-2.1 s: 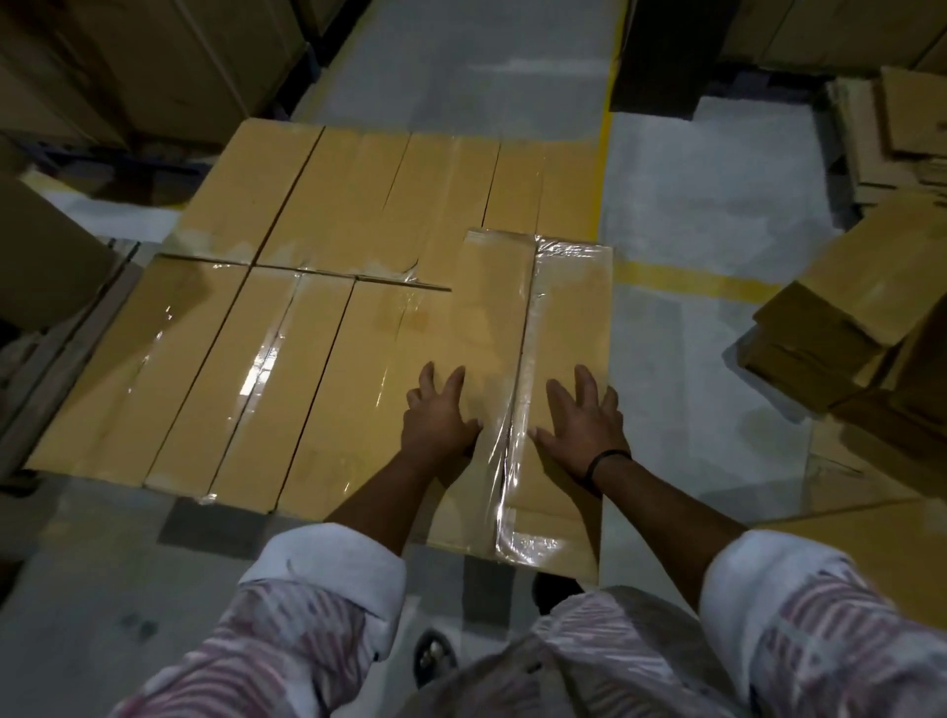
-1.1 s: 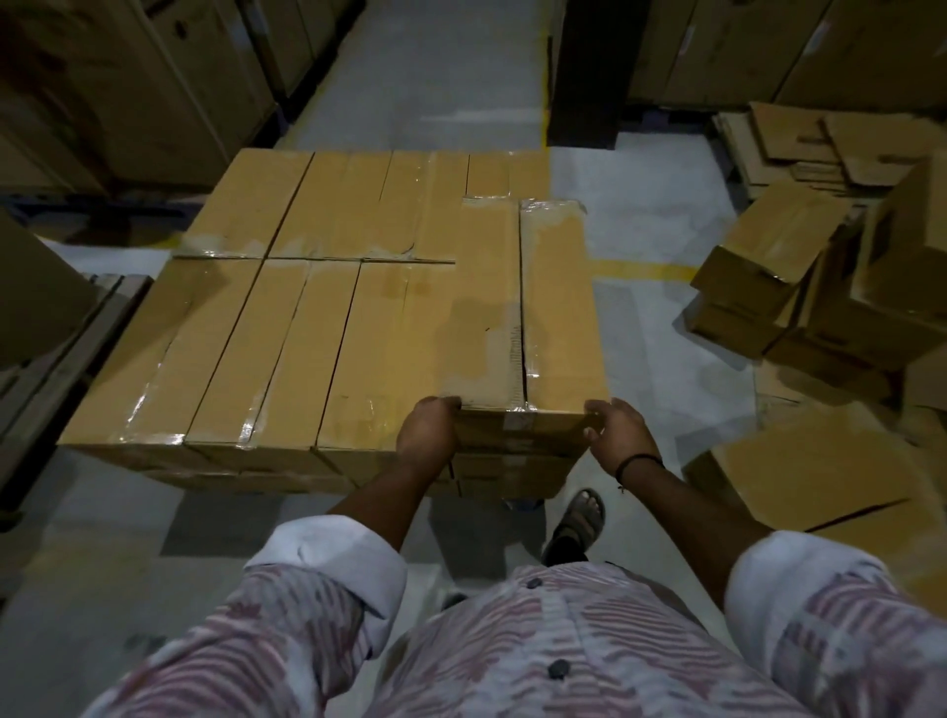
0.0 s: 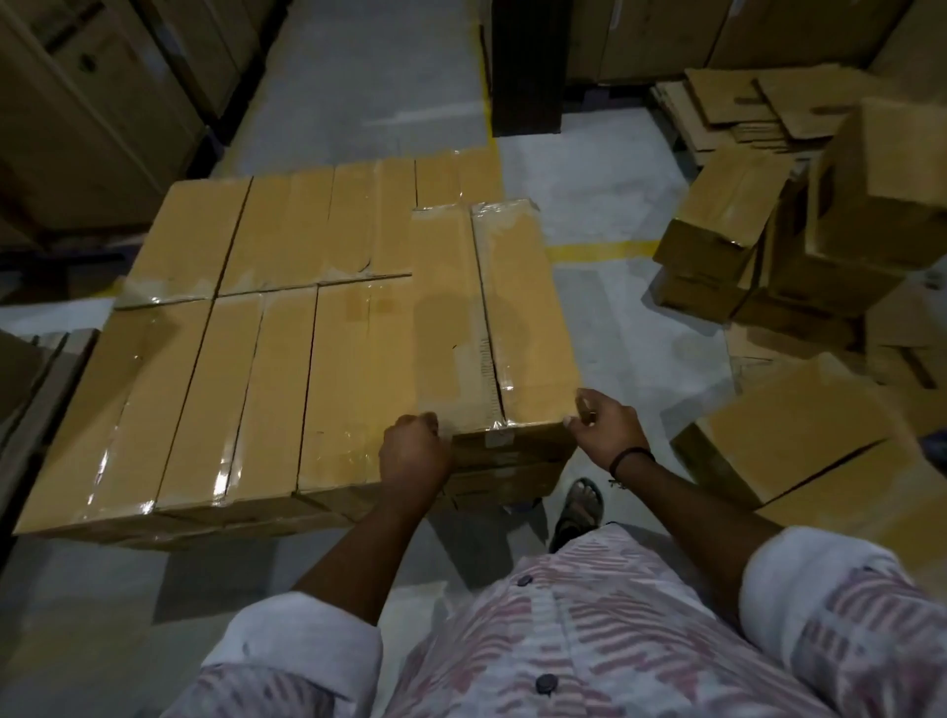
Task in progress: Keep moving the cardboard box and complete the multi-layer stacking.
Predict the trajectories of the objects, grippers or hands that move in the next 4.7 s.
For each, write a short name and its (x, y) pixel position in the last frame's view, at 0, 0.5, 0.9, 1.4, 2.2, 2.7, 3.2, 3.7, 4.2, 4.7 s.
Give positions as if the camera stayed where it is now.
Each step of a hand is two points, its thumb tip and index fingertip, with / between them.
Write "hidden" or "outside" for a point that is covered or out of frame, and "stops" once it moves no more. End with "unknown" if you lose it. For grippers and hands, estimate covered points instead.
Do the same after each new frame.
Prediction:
brown cardboard box with dark center seam: (490, 323) (494, 302) (499, 302) (494, 293) (489, 296) (486, 294) (484, 301) (486, 310) stops
left hand: (446, 436)/(440, 428) (535, 297)/(524, 285) (530, 230)/(521, 215) (534, 223)/(518, 194) (531, 222)/(510, 194) (528, 252)/(515, 228) (488, 363)/(469, 329) (498, 394)/(486, 357) (503, 370)/(483, 331) (485, 302)/(471, 273)
right hand: (567, 420)/(576, 401) (558, 320)/(561, 314) (539, 253)/(542, 253) (528, 246)/(532, 247) (526, 245)/(531, 247) (535, 261)/(538, 238) (511, 358)/(519, 322) (506, 393)/(497, 362) (503, 377)/(489, 343) (495, 306)/(476, 285)

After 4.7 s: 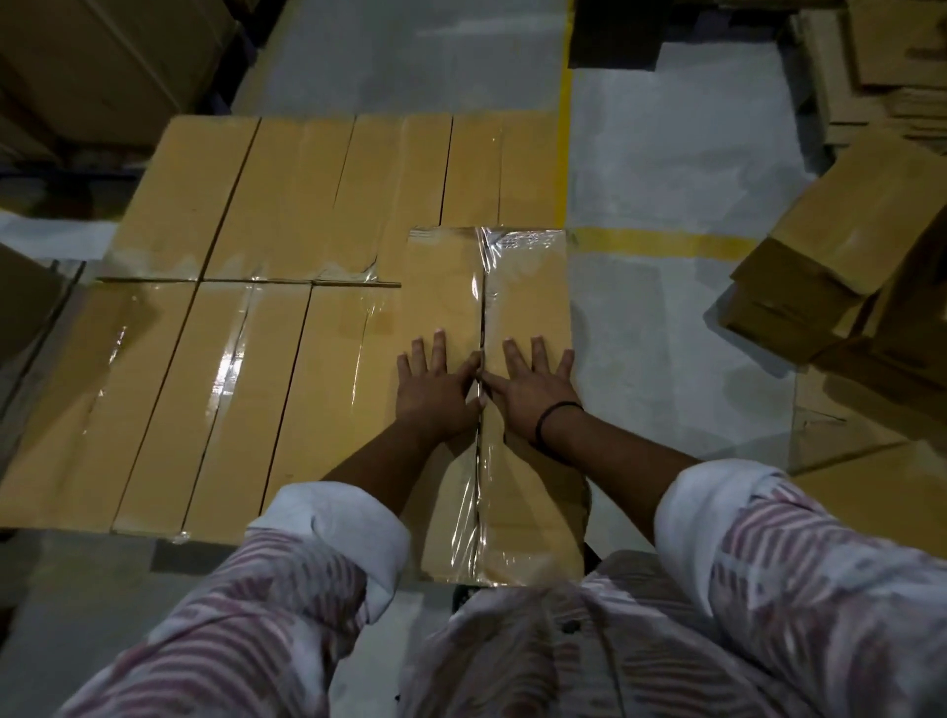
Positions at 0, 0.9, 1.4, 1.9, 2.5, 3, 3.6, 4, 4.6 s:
left hand: (485, 391)/(475, 343) (485, 360)/(475, 311) (478, 520)/(455, 443) (477, 584)/(444, 489) (546, 515)/(518, 442) (582, 487)/(555, 417) (577, 477)/(558, 404) (543, 480)/(529, 415) (472, 548)/(429, 467)
right hand: (497, 397)/(479, 361) (517, 341)/(488, 319) (485, 509)/(471, 455) (488, 575)/(470, 520) (573, 517)/(587, 472) (572, 518)/(572, 516) (580, 477)/(575, 471) (572, 484)/(576, 447) (540, 553)/(548, 498)

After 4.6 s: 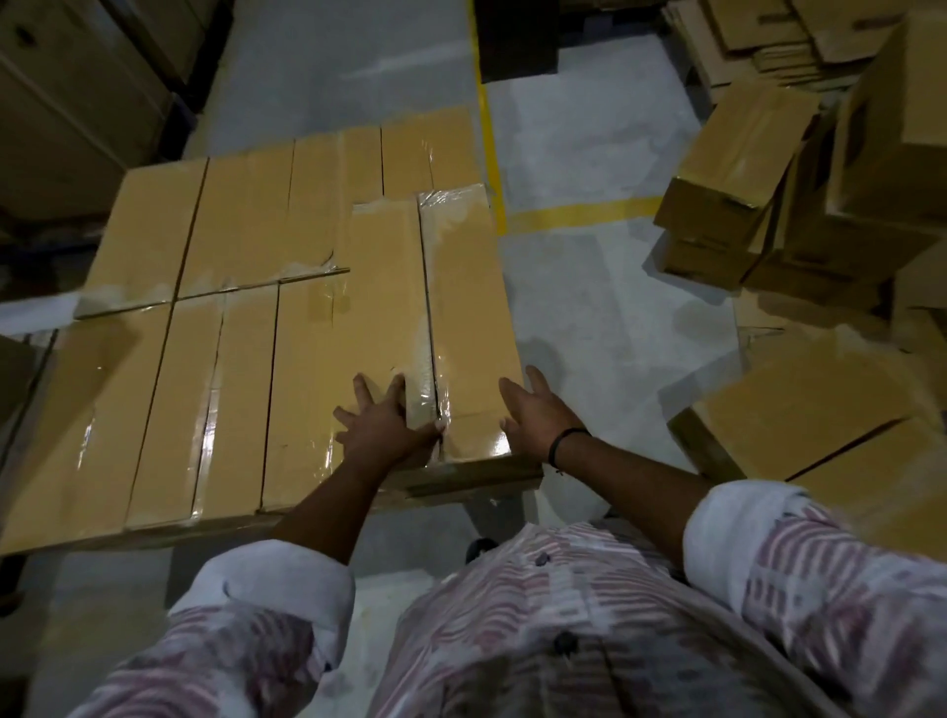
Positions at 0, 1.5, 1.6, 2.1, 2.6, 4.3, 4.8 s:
brown cardboard box with dark center seam: (434, 329) (426, 204) stops
left hand: (446, 428)/(400, 377) (505, 378)/(466, 331) (535, 351)/(501, 305) (706, 253)/(676, 210) (796, 207)/(769, 167) (749, 119)/(732, 107) (752, 106)/(721, 107)
right hand: (504, 420)/(504, 379) (534, 388)/(536, 352) (557, 363)/(560, 327) (752, 266)/(761, 236) (846, 228)/(860, 206) unknown

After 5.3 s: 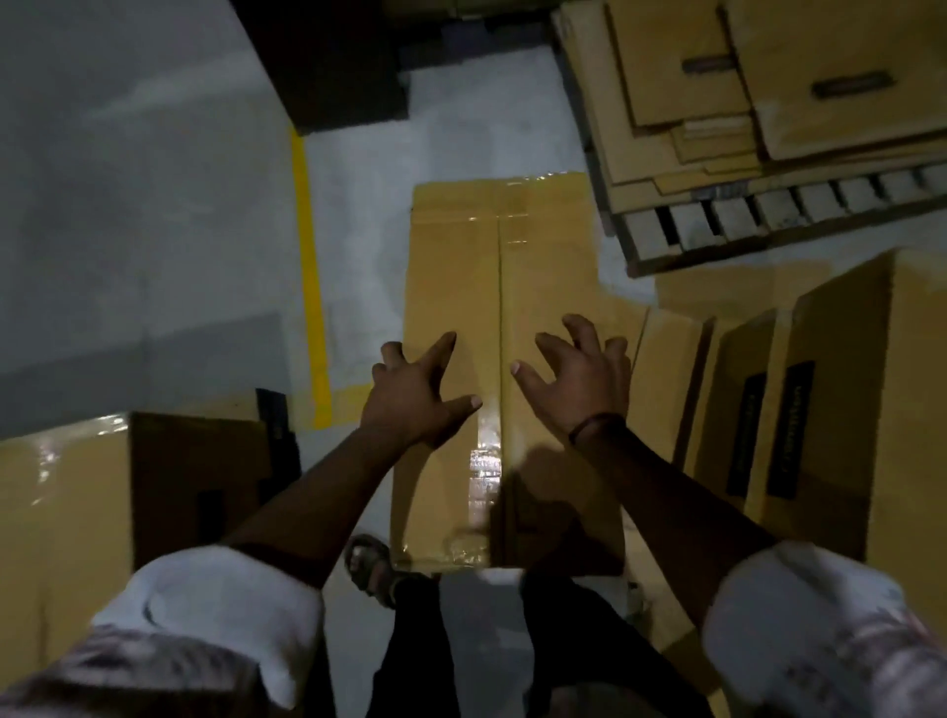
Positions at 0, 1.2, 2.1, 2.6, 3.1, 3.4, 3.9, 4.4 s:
brown cardboard box with yellowish tape: (503, 373) outside outside outside outside outside outside outside
left hand: (472, 401)/(437, 331) outside outside outside outside outside outside outside
right hand: (511, 366)/(532, 342) outside outside outside outside outside outside outside

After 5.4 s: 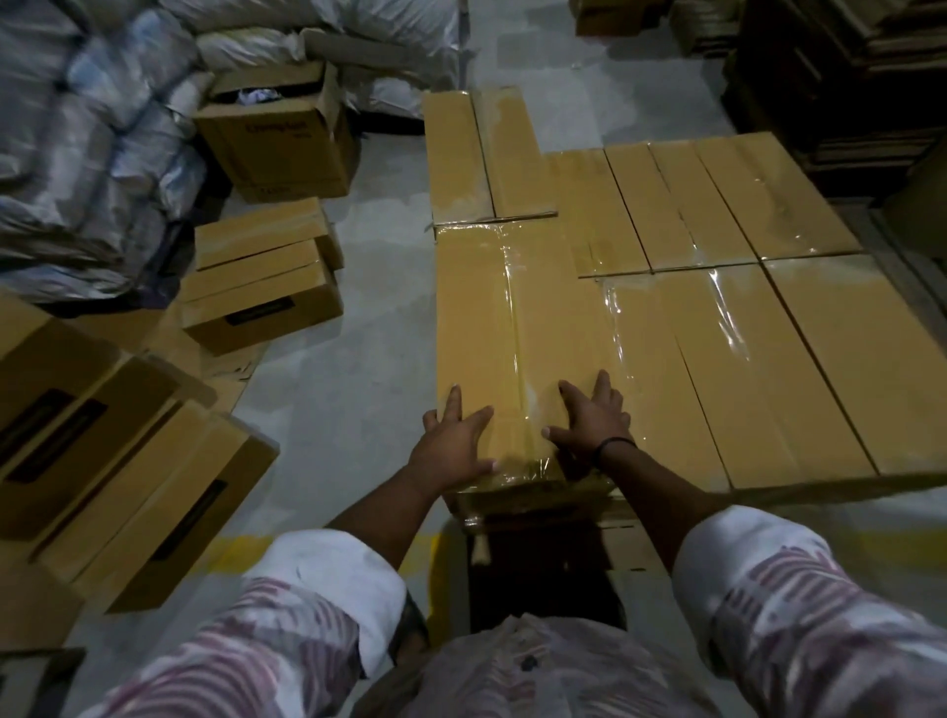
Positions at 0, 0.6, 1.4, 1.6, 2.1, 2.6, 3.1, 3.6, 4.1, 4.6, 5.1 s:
brown cardboard box with yellowish tape: (516, 352) (517, 345) (512, 334) (510, 334) (513, 338) (515, 335) (524, 332) (523, 337) (519, 344) (510, 350) (498, 355)
left hand: (499, 468)/(489, 406) (486, 498)/(493, 420) (481, 484)/(486, 415) (479, 484)/(485, 417) (478, 484)/(485, 416) (471, 469)/(455, 411) (395, 441)/(382, 406) (376, 437)/(370, 404) (456, 376)/(444, 343) (492, 372)/(466, 343) (490, 386)/(462, 348)
right hand: (546, 431)/(560, 386) (564, 489)/(552, 426) (562, 475)/(548, 421) (559, 476)/(545, 421) (542, 475)/(545, 424) (525, 460)/(534, 422) (457, 445)/(467, 408) (423, 445)/(437, 411) (503, 378)/(518, 346) (559, 357)/(568, 326) (548, 365)/(549, 331)

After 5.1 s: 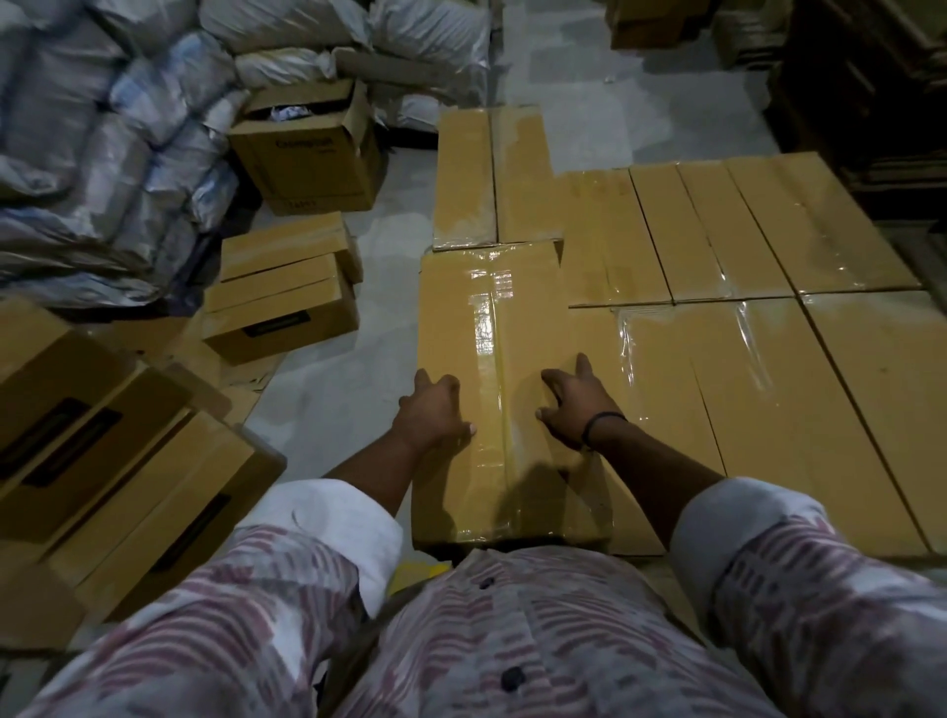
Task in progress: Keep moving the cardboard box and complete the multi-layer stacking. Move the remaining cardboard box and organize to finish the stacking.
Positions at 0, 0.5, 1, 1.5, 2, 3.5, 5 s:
brown cardboard box with yellowish tape: (500, 388) (505, 382) (505, 383) (515, 362) (515, 362) hidden hidden
left hand: (477, 432)/(452, 387) (478, 426)/(457, 380) (475, 433)/(460, 388) (356, 445)/(344, 407) (93, 488)/(84, 464) (211, 224)/(205, 237) (280, 283)/(266, 300)
right hand: (542, 411)/(546, 373) (544, 410)/(552, 373) (524, 402)/(531, 369) (383, 407)/(390, 377) (142, 441)/(154, 411) (233, 207)/(236, 199) (279, 269)/(266, 270)

